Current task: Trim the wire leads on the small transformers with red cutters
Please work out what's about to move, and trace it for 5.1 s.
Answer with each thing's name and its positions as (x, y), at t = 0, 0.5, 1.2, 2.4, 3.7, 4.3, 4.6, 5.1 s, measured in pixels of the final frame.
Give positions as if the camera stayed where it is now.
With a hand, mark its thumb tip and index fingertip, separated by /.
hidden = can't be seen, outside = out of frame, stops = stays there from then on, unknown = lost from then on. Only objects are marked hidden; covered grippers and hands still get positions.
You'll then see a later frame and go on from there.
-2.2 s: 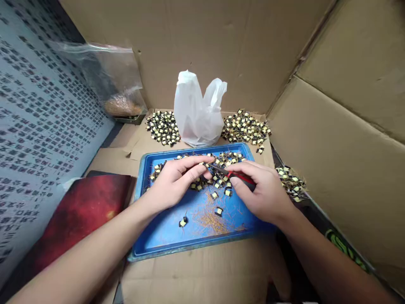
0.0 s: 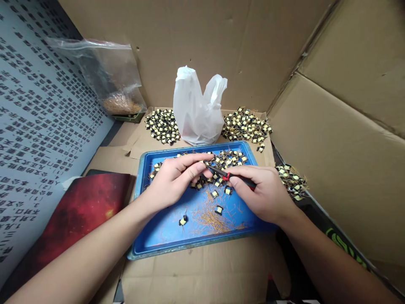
left hand: (206, 165)/(215, 158) (206, 161)/(207, 159) (206, 163)/(207, 160) (210, 174)/(208, 162) (210, 175)/(211, 171) (208, 167)/(209, 162) (207, 166)/(205, 158) (212, 171)/(205, 164)
right hand: (233, 177)/(221, 176) (237, 173)/(224, 169) (236, 172)/(225, 167) (237, 174)/(225, 167) (234, 178)/(223, 181) (236, 174)/(225, 173) (237, 173)/(226, 171) (234, 176)/(223, 173)

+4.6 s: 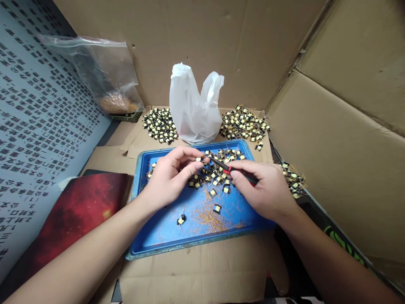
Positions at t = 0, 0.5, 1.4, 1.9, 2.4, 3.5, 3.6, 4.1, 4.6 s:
red and black cutters: (229, 170) (226, 172) (229, 178) (233, 166) (234, 165) (241, 178) (240, 176) (250, 187) (248, 183)
small yellow and black transformer: (199, 160) (203, 164) (204, 171) (199, 161) (199, 163) (214, 183) (214, 184) (216, 181) (216, 179)
left hand: (205, 165)/(203, 157) (210, 170)/(203, 163) (209, 175)/(212, 171) (203, 165)/(204, 158) (202, 168)/(203, 161) (210, 186)/(219, 187) (209, 184)/(221, 184) (220, 191)/(219, 179) (216, 184)/(221, 179)
right hand: (235, 172)/(224, 170) (232, 175)/(221, 172) (235, 178)/(225, 183) (238, 171)/(229, 161) (229, 172)/(222, 150) (221, 180)/(219, 184) (221, 179)/(221, 184) (226, 181)/(223, 181) (227, 180)/(226, 183)

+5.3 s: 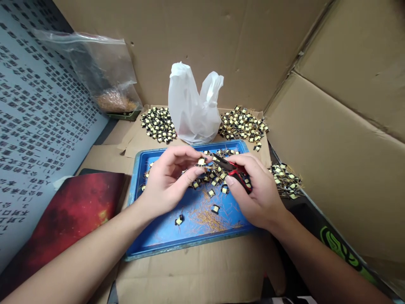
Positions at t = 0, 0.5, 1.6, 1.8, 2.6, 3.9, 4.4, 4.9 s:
red and black cutters: (233, 170) (230, 172) (230, 175) (229, 175) stops
small yellow and black transformer: (202, 162) (195, 157) (200, 166) (200, 166) (201, 167) (202, 168) (202, 171) (203, 167)
left hand: (203, 173)/(200, 158) (197, 168)/(196, 153) (198, 173)/(203, 160) (199, 174)/(204, 161) (198, 174)/(205, 161) (198, 174)/(206, 161) (203, 179)/(206, 169) (202, 177)/(199, 171)
right hand: (229, 177)/(225, 166) (223, 176)/(223, 167) (227, 176)/(222, 169) (227, 178)/(222, 170) (228, 178)/(222, 169) (229, 178)/(222, 170) (225, 178)/(219, 171) (221, 180)/(217, 175)

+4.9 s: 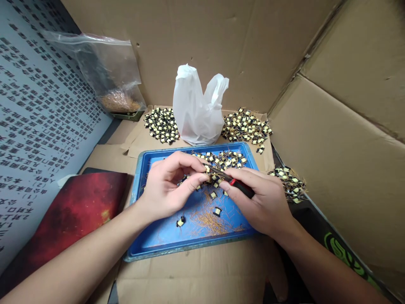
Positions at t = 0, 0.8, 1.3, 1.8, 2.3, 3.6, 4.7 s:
red and black cutters: (232, 181) (237, 175) (241, 176) (238, 180) (252, 168) (245, 172) (236, 178)
left hand: (206, 179)/(203, 173) (205, 174)/(198, 169) (204, 176)/(201, 169) (207, 181)/(204, 174) (204, 178)/(201, 173) (204, 178)/(206, 155) (202, 174)/(202, 169)
right hand: (225, 183)/(221, 177) (234, 176)/(226, 171) (240, 178)/(230, 169) (234, 180)/(227, 176) (242, 166)/(240, 164) (236, 174)/(237, 170) (228, 182)/(228, 180)

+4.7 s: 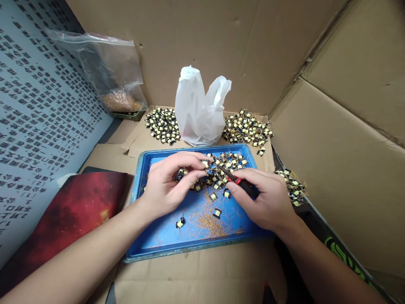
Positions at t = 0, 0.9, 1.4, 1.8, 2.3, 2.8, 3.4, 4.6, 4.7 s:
red and black cutters: (237, 180) (238, 181) (261, 165) (234, 179) (239, 180) (255, 170) (249, 173) (230, 182) (228, 184)
small yellow and black transformer: (205, 165) (207, 170) (204, 165) (201, 161) (206, 168) (205, 167) (180, 145) hidden hidden
white plastic bag: (201, 113) (201, 113) (201, 113) (201, 113) (201, 113) (201, 113) (201, 113) (201, 113) (209, 116)
left hand: (203, 175)/(203, 170) (204, 178)/(208, 175) (200, 173)/(200, 167) (200, 172)/(198, 164) (203, 177)/(204, 172) (201, 175)/(203, 172) (185, 156)/(175, 134) (187, 108)/(164, 66) (195, 125)/(186, 95)
right hand: (229, 184)/(228, 182) (231, 182)/(228, 185) (245, 167)/(248, 181) (230, 181)/(228, 176) (229, 182)/(229, 182) (246, 168)/(246, 173) (239, 173)/(238, 168) (223, 186)/(224, 180) (224, 188)/(222, 182)

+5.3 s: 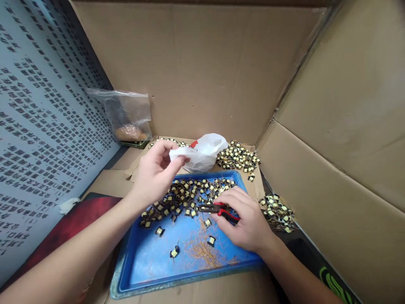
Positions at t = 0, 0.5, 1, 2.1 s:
red and black cutters: (220, 209) (220, 208) (227, 205) (232, 203)
white plastic bag: (200, 155) (205, 148) (211, 149) (203, 148)
left hand: (185, 157)/(180, 155) (212, 134)/(214, 130) (212, 146)/(215, 145) (198, 210)/(201, 207)
right hand: (216, 212)/(214, 207) (217, 213)/(215, 208) (220, 210)/(221, 206) (222, 204)/(223, 204)

